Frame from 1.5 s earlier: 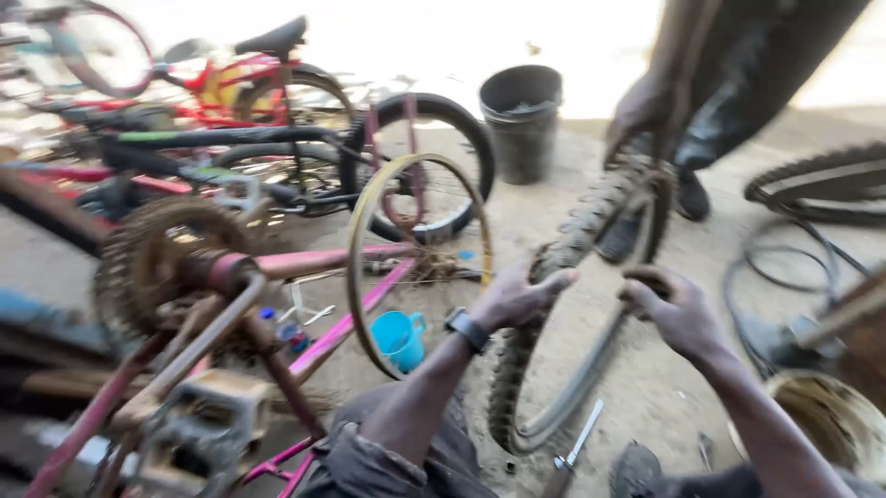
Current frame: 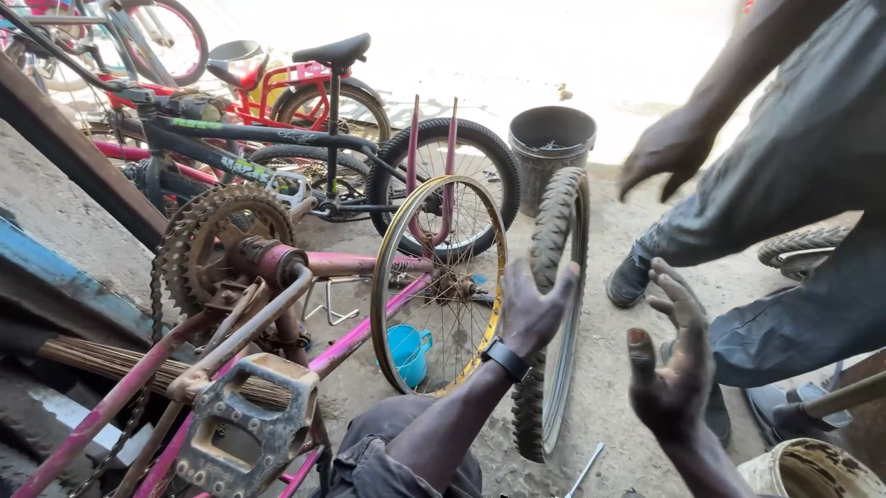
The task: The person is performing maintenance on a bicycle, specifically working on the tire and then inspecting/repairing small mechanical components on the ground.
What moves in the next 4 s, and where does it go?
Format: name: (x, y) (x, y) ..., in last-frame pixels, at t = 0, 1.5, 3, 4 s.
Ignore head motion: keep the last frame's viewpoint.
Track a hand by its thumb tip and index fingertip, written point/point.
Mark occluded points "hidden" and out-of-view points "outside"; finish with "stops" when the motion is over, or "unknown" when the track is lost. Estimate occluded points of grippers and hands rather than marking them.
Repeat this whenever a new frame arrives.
knobby black bicycle tire: (550, 284) (573, 299) (606, 313) (592, 302)
left hand: (574, 263)/(542, 262) (559, 322)/(550, 300) (600, 336)/(584, 315) (608, 316)/(592, 308)
right hand: (636, 332)/(659, 281) (589, 306)/(584, 304) (620, 328)/(605, 317) (540, 402)/(539, 375)

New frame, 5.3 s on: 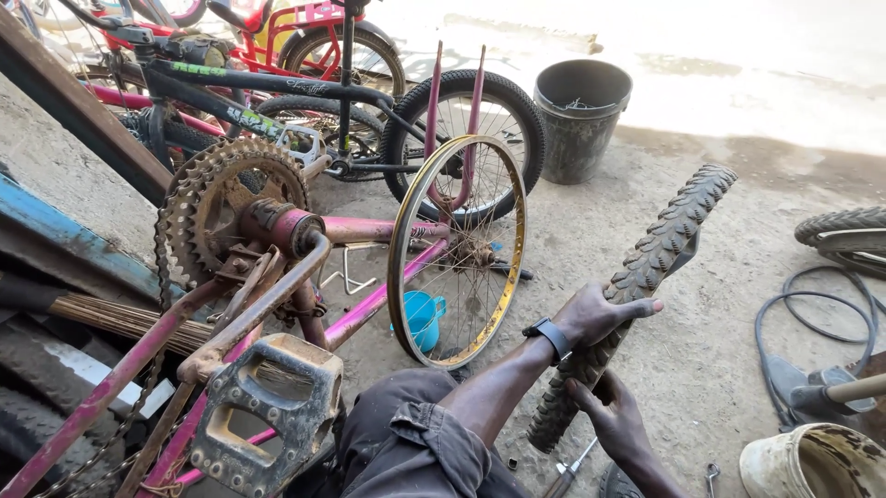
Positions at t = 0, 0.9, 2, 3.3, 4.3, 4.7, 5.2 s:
knobby black bicycle tire: (634, 293) (706, 355) (668, 346) (705, 366) (684, 371) (704, 405) (733, 378)
left hand: (660, 307)/(634, 312) (724, 402)/(687, 370) (680, 348)/(673, 368) (715, 412)/(701, 403) (698, 413)/(655, 360) (728, 454)/(696, 433) (720, 444)/(682, 423)
right hand: (570, 383)/(570, 371) (760, 288)/(725, 293) (693, 343)/(674, 318) (727, 322)/(730, 328) (779, 307)/(747, 312) (773, 311)/(766, 312) (793, 300)/(781, 304)

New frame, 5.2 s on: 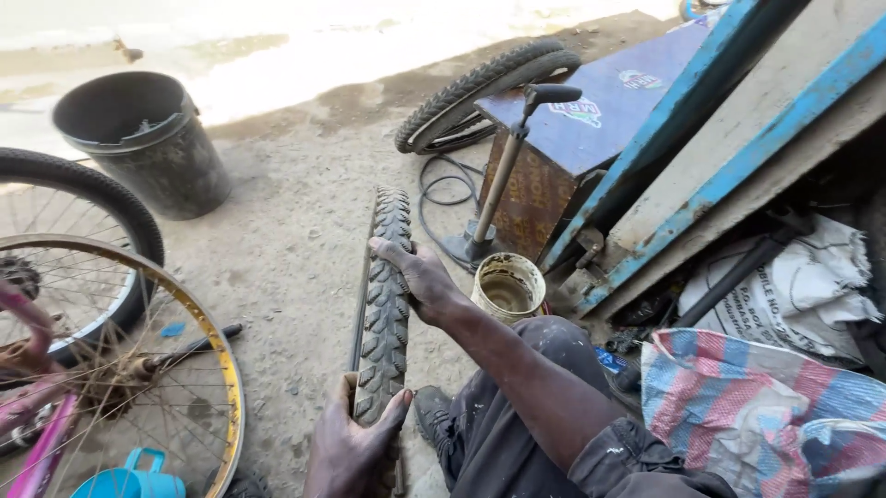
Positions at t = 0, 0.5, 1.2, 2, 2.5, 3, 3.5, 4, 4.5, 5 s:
knobby black bicycle tire: (383, 332) (333, 368) (205, 429) (294, 355) (290, 363) (307, 336) (298, 293) (285, 282) (282, 286) (276, 297)
gold spoked wheel rim: (97, 376) (97, 376) (97, 376) (97, 376) (97, 376) (97, 376) (74, 394) (96, 377) (206, 336) (287, 318)
left hand: (407, 394)/(380, 398) (371, 387)/(367, 397) (189, 350)/(175, 370) (287, 339)/(292, 356) (332, 355)/(302, 328) (324, 348)/(309, 333) outside (6, 382)/outside (179, 297)/(141, 276) (236, 247)/(235, 239)
right hand: (372, 243)/(373, 247) (340, 230)/(324, 271) (267, 425)/(260, 410) (297, 423)/(325, 396) (306, 427)/(330, 395) (322, 396)/(345, 371) (284, 311)/(300, 311) (275, 294)/(287, 302) (250, 288)/(246, 279) (256, 316)/(269, 309)

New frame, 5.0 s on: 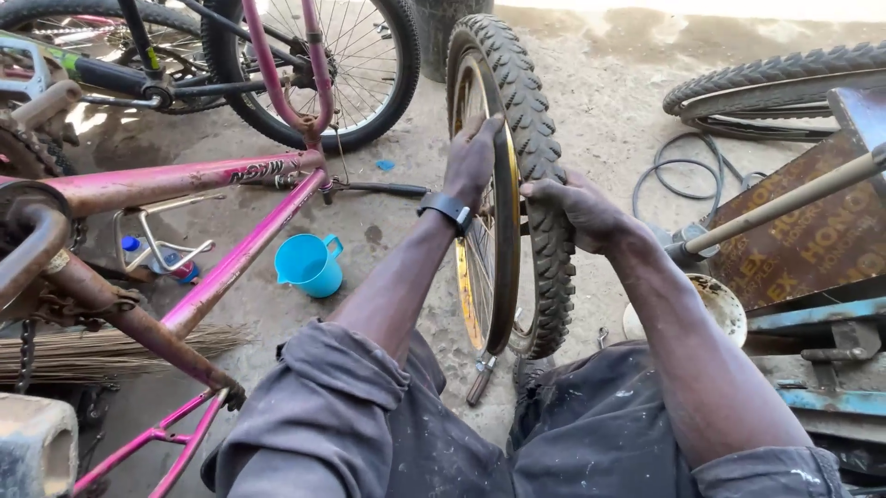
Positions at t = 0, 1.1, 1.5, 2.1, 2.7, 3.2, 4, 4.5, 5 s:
knobby black bicycle tire: (537, 180) (589, 198) (595, 195) (574, 205) (558, 220) (560, 223) (572, 198) (517, 227) (533, 247)
gold spoked wheel rim: (487, 205) (491, 198) (490, 196) (501, 199) (491, 208) (498, 213) (508, 208) (496, 216) (528, 251)
left hand: (510, 116)/(508, 110) (453, 110)/(480, 112) (448, 112)/(467, 108) (468, 107)/(487, 113) (451, 98)/(473, 126) (501, 117)/(506, 117) (528, 127)/(527, 113) (505, 163)/(509, 149) (505, 213)/(513, 208)
right hand: (513, 186)/(523, 187) (581, 193)/(590, 159) (581, 192)/(596, 152) (555, 220)/(575, 175) (540, 254)/(548, 210) (546, 238)/(565, 188) (558, 244)/(589, 204) (585, 188)/(575, 163) (575, 198)/(562, 171)

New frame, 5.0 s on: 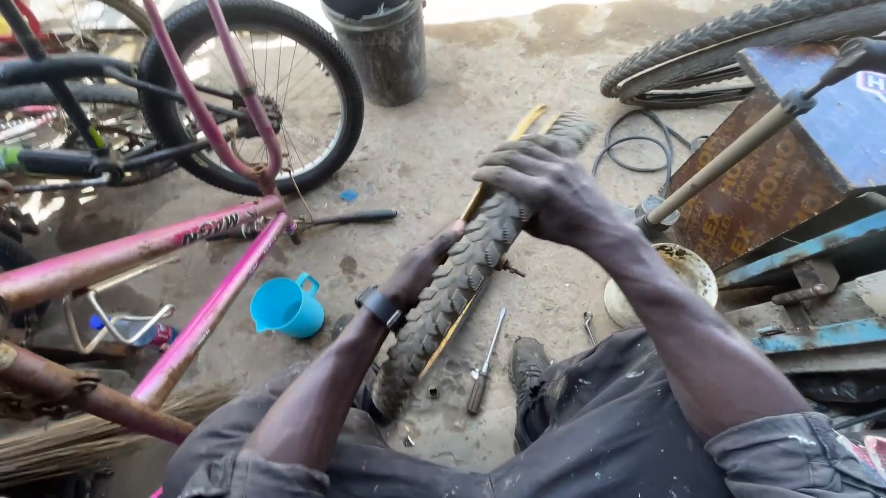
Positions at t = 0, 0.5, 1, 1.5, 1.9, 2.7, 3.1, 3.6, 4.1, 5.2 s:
knobby black bicycle tire: (478, 252) (493, 223) (476, 204) (485, 203) (451, 183) (438, 224) (431, 214) (418, 206) (433, 213) (412, 208)
gold spoked wheel rim: (478, 256) (505, 246) (481, 243) (475, 245) (446, 242) (426, 265) (419, 266) (409, 262) (418, 264) (413, 254)
left hand: (449, 224)/(458, 218) (462, 255)/(450, 216) (428, 233)/(402, 210) (474, 235)/(449, 201) (407, 209)/(386, 188) (424, 240)/(414, 211) (444, 220)/(411, 218) (401, 211)/(406, 172) (440, 222)/(440, 201) (478, 212)/(489, 173)
right hand: (498, 200)/(477, 178) (513, 204)/(521, 189) (523, 200)/(531, 166) (508, 215)/(514, 196) (527, 204)/(531, 157) (502, 236)/(511, 211) (487, 248)/(503, 219) (505, 213)/(511, 196) (507, 231)/(515, 209) (503, 205)/(515, 191)

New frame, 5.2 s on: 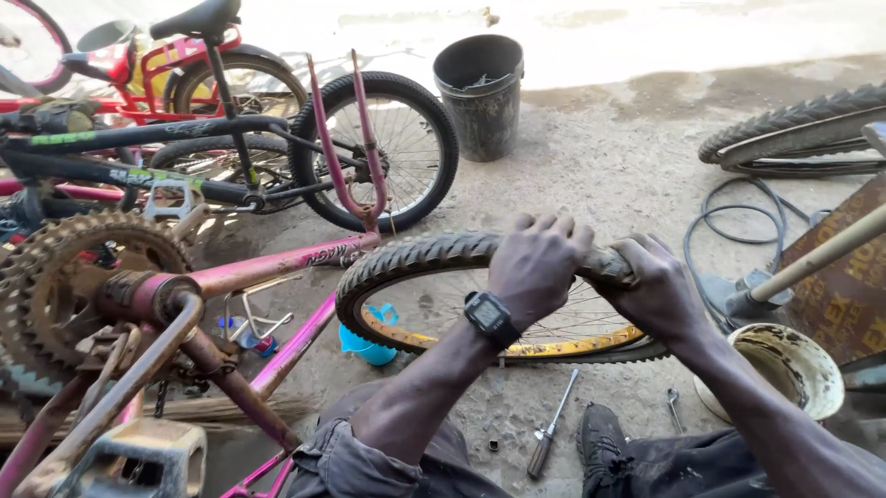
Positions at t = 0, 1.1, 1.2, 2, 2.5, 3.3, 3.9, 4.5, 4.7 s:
knobby black bicycle tire: (505, 260) (547, 265) (544, 261) (557, 267) (576, 260) (585, 267) (584, 264) (574, 265) (556, 267)
gold spoked wheel rim: (501, 302) (536, 313) (530, 313) (544, 308) (562, 311) (567, 314) (568, 320) (561, 322) (542, 321)
left hand: (567, 271)/(581, 238) (569, 269)/(567, 258) (557, 263)/(556, 253) (568, 275)/(564, 253) (598, 268)/(593, 259) (596, 274)/(584, 261) (612, 269)/(600, 261) (591, 271)/(611, 232) (603, 271)/(596, 269)
right hand: (592, 268)/(606, 257) (595, 293)/(610, 249) (614, 296)/(631, 242) (619, 276)/(630, 271) (625, 286)/(643, 270) (613, 293)/(631, 271) (627, 297)/(636, 258) (634, 283)/(650, 251) (618, 287)/(631, 263)

